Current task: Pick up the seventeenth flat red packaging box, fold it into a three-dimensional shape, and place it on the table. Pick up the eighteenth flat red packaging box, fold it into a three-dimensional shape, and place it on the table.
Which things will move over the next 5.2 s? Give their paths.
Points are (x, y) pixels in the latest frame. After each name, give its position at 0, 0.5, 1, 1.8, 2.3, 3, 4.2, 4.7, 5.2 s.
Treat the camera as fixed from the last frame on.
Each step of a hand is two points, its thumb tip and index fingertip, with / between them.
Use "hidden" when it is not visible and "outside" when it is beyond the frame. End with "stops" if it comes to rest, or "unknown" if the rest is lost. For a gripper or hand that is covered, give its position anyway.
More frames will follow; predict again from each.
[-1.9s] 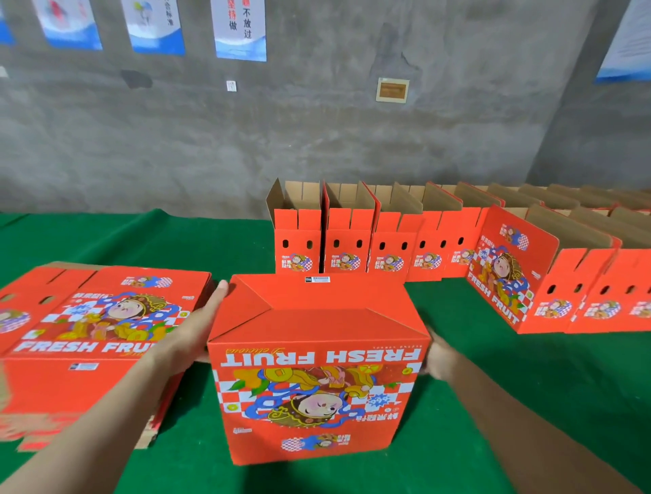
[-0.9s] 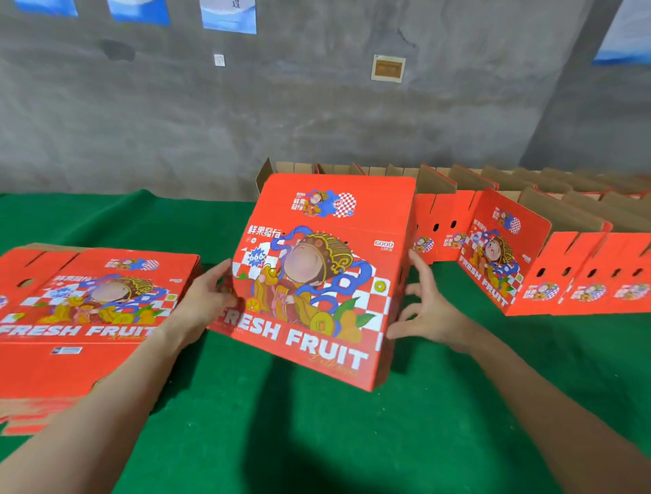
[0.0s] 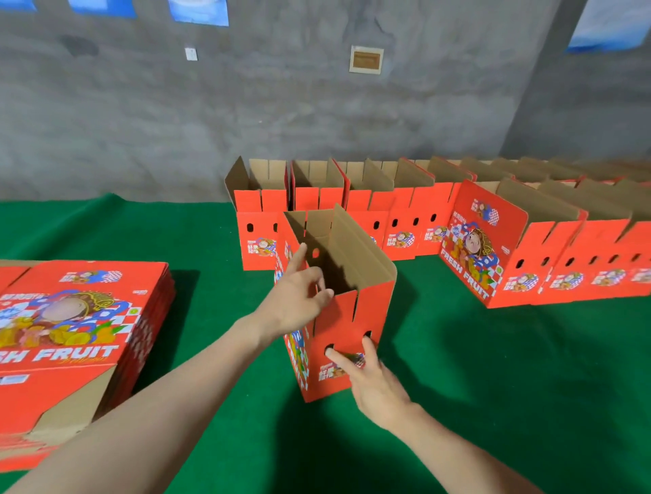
red fruit packaging box: (334, 304) (424, 268) (429, 258) (453, 252) (466, 252) stops
red fruit packaging box: (56, 331) (56, 331) (56, 331) (56, 331) (56, 331) outside (239, 283) (225, 333) (217, 328)
left hand: (327, 288)/(320, 294) (423, 269)/(422, 270) (416, 266)/(418, 262) (354, 272)/(356, 270) (232, 288)/(236, 283) (80, 368)/(83, 357) (206, 251)/(193, 258) (257, 236)/(242, 234) unknown
right hand: (355, 379)/(334, 338) (436, 336)/(416, 306) (434, 288)/(444, 278) (447, 284)/(433, 248) (369, 262)/(368, 235) (178, 362)/(185, 355) (404, 246)/(395, 263) (310, 258)/(309, 245) (334, 251)/(340, 239)

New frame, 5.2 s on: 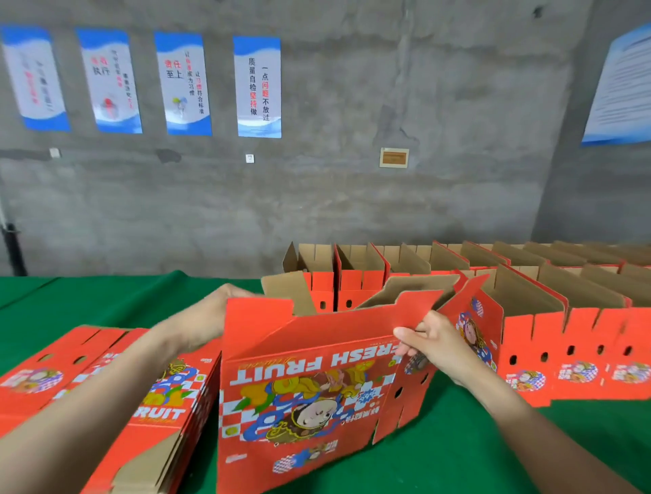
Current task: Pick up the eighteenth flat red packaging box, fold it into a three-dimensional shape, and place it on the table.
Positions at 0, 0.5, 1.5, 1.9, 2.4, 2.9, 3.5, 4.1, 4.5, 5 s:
red fruit packaging box: (325, 387) (342, 388) (336, 418) (339, 412) (336, 408) (336, 417) (340, 417) (332, 398) (328, 347) (350, 356)
right hand: (391, 331)/(395, 321) (416, 327)/(424, 344) (403, 353)/(389, 306) (403, 374)/(375, 318) (411, 354)/(430, 299) (403, 335)/(400, 350) (375, 369)/(386, 328) (405, 352)/(403, 382) (403, 369)/(407, 310) (387, 414)/(394, 397)

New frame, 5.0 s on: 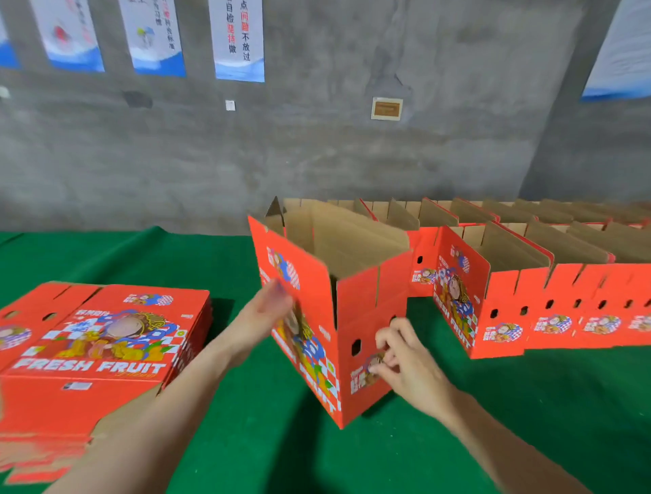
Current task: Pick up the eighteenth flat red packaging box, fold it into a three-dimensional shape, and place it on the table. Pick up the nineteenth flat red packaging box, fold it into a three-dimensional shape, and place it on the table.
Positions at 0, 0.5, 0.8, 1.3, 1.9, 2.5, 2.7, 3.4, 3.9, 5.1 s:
red fruit packaging box: (334, 311) (366, 335) (400, 321) (451, 298) (479, 293) (486, 290) (483, 291) (481, 289) (476, 288) (476, 288)
red fruit packaging box: (81, 346) (81, 346) (81, 346) (81, 346) (81, 346) (81, 346) (81, 346) (81, 346) (81, 346) (123, 338)
left hand: (292, 298)/(292, 273) (367, 318)/(362, 325) (384, 306)/(370, 311) (447, 280)/(441, 279) (463, 275)/(469, 271) (466, 273)/(475, 267) (472, 273)/(479, 268) (382, 262)/(381, 259) (270, 312)/(270, 307) (134, 346)/(140, 328)
right hand: (370, 366)/(378, 350) (382, 411)/(356, 373) (415, 395)/(383, 354) (469, 366)/(440, 321) (500, 350)/(473, 313) (486, 333)/(480, 314) (492, 353)/(484, 325) (450, 325)/(443, 301) (395, 284)/(393, 275) (231, 328)/(225, 334)

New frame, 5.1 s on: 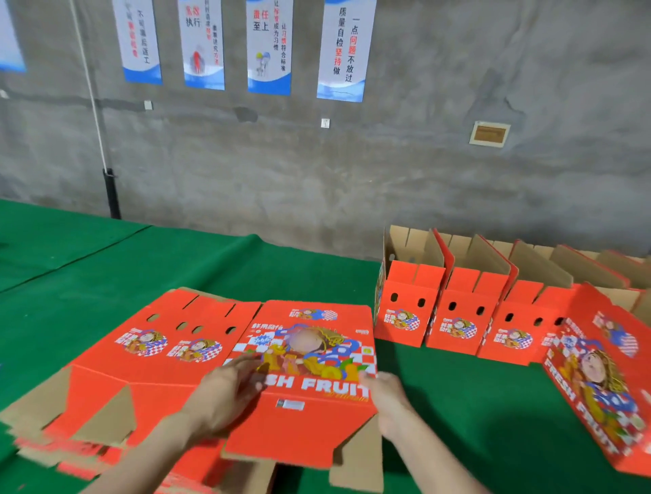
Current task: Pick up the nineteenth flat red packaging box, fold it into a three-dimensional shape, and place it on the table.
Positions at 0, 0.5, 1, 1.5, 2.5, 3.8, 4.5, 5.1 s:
red fruit packaging box: (259, 372) (467, 357) (533, 466) (528, 492) outside outside outside outside
left hand: (263, 380)/(267, 358) (391, 335)/(392, 329) (550, 366)/(532, 358) (425, 395)/(467, 342) (416, 428)/(420, 403) (435, 387)/(426, 394) (407, 389)/(430, 331) (464, 431)/(440, 365)
right hand: (357, 378)/(351, 384) (608, 356)/(575, 361) (604, 395)/(607, 387) (648, 421)/(635, 402) (631, 421)/(643, 473) (575, 446)/(581, 365) (613, 449)/(591, 437) (569, 444)/(561, 383)

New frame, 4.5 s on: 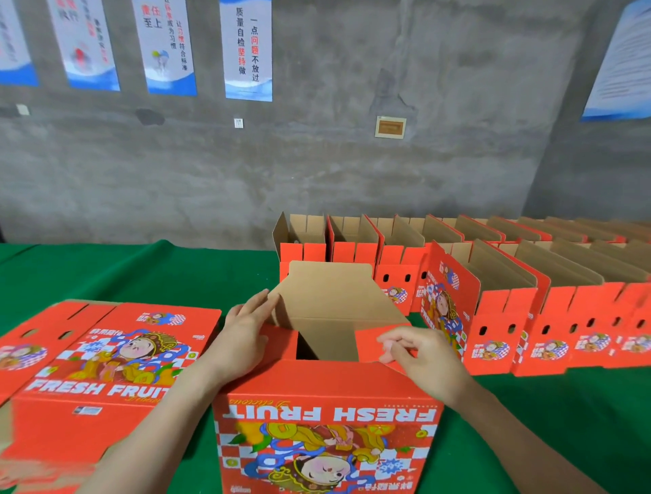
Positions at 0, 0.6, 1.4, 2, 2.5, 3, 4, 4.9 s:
red fruit packaging box: (328, 397) (328, 408) (327, 407) (324, 405) (319, 375) (326, 343) (411, 328) (429, 306)
left hand: (257, 337)/(275, 288) (295, 356)/(285, 313) (298, 350)/(284, 307) (241, 337)/(247, 323) (224, 322)/(221, 330) (249, 380)/(258, 362) (390, 329)/(392, 326) (327, 361)/(324, 333)
right hand: (388, 343)/(377, 339) (368, 348)/(374, 310) (374, 336)/(376, 312) (417, 399)/(404, 410) (409, 345)/(401, 324) (386, 424)/(384, 360) (423, 403)/(397, 354) (406, 342)/(408, 329)

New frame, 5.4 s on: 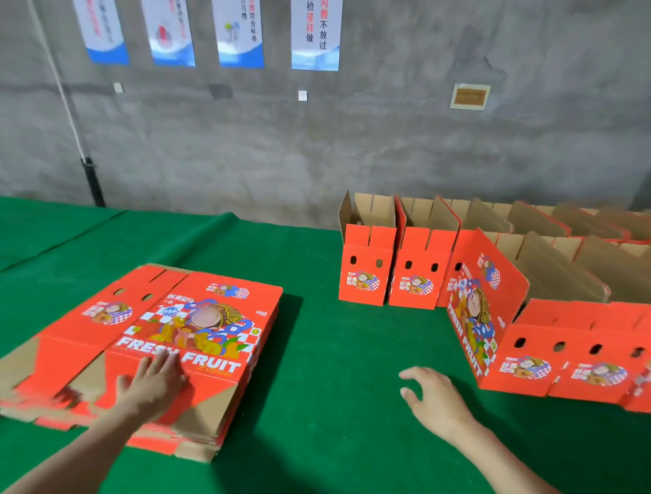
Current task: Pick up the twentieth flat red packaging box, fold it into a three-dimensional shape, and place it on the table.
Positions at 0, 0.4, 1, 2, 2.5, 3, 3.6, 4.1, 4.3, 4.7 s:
red fruit packaging box: (153, 341) (214, 374) (320, 312) (390, 358) (385, 362) (395, 359) (420, 381) (414, 384) stops
left hand: (182, 368)/(170, 346) (218, 402)/(218, 372) (238, 321)/(238, 319) (352, 267)/(365, 279) unknown
right hand: (402, 386)/(398, 370) (319, 404)/(322, 410) (408, 317)/(415, 320) (469, 285)/(477, 276) (490, 296)/(498, 300) (522, 333)/(535, 349) (533, 341)/(560, 395) (508, 348)/(515, 306) (522, 354)/(474, 291) (521, 357)/(478, 286)

